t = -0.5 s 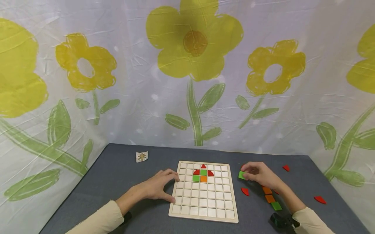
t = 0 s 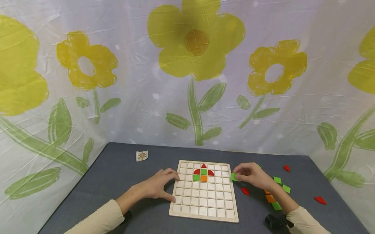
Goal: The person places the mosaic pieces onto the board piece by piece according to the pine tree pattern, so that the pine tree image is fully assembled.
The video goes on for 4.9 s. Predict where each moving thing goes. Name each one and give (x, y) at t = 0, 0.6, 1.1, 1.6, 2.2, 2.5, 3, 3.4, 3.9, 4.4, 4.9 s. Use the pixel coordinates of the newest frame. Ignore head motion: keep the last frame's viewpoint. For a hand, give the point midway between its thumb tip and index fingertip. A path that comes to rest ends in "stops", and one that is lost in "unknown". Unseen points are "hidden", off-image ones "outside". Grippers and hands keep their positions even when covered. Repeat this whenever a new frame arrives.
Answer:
green square tile: (234, 177) (222, 180) (214, 179) stops
right hand: (229, 174) (216, 177) (209, 175) (207, 176) (206, 176) (206, 177) (213, 176) (225, 178) (236, 182) (238, 187) (239, 189)

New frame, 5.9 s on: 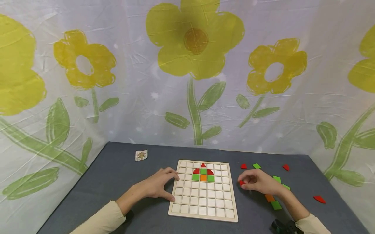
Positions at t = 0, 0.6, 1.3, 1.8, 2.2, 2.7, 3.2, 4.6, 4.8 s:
red quarter-circle tile: (241, 183) (239, 180) (227, 178) (218, 177) (211, 177) (202, 177) (194, 176) (188, 176) (188, 177)
right hand: (235, 183) (232, 180) (222, 178) (213, 175) (207, 175) (198, 173) (190, 172) (185, 173) (185, 174)

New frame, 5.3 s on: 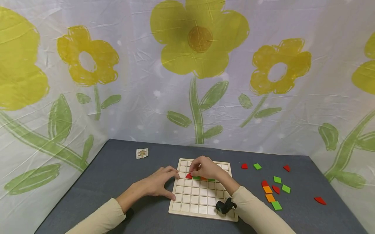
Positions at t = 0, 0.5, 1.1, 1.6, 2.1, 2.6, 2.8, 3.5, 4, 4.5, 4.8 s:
right hand: (186, 173) (199, 173) (219, 172) (235, 168) (239, 165) (237, 165) (237, 165) (238, 166) (240, 166) (240, 168) (239, 170)

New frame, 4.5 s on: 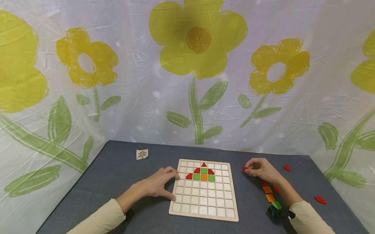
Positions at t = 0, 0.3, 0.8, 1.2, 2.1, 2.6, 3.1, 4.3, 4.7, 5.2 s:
red quarter-circle tile: (246, 170) (243, 171) (240, 173) (237, 174) (223, 175) (218, 176) (218, 178) stops
right hand: (240, 168) (239, 170) (235, 173) (231, 172) (216, 172) (212, 173) (212, 175) (213, 175) (221, 173) (236, 174)

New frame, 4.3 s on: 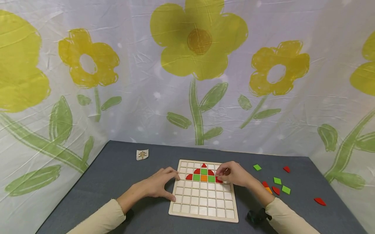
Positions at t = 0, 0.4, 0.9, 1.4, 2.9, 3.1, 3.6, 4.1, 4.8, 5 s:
green square tile: (286, 190) (286, 190) (286, 190) (286, 190) (286, 190) (285, 189) (286, 189) (284, 188) (272, 182) (267, 181)
right hand: (213, 176) (221, 174) (236, 175) (250, 178) (278, 185) (278, 187) (277, 188) (276, 185) (265, 179) (261, 179)

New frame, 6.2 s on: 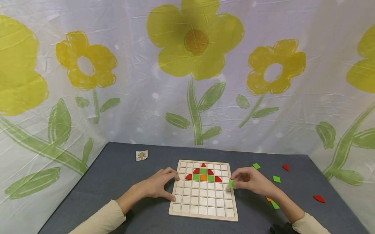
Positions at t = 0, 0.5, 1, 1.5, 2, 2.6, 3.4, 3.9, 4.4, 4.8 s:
green square tile: (232, 184) (220, 181) (209, 183) (203, 183) stops
right hand: (227, 181) (215, 179) (205, 179) (198, 180) (198, 182) (200, 183) (222, 179) (241, 178) (256, 181) (263, 183)

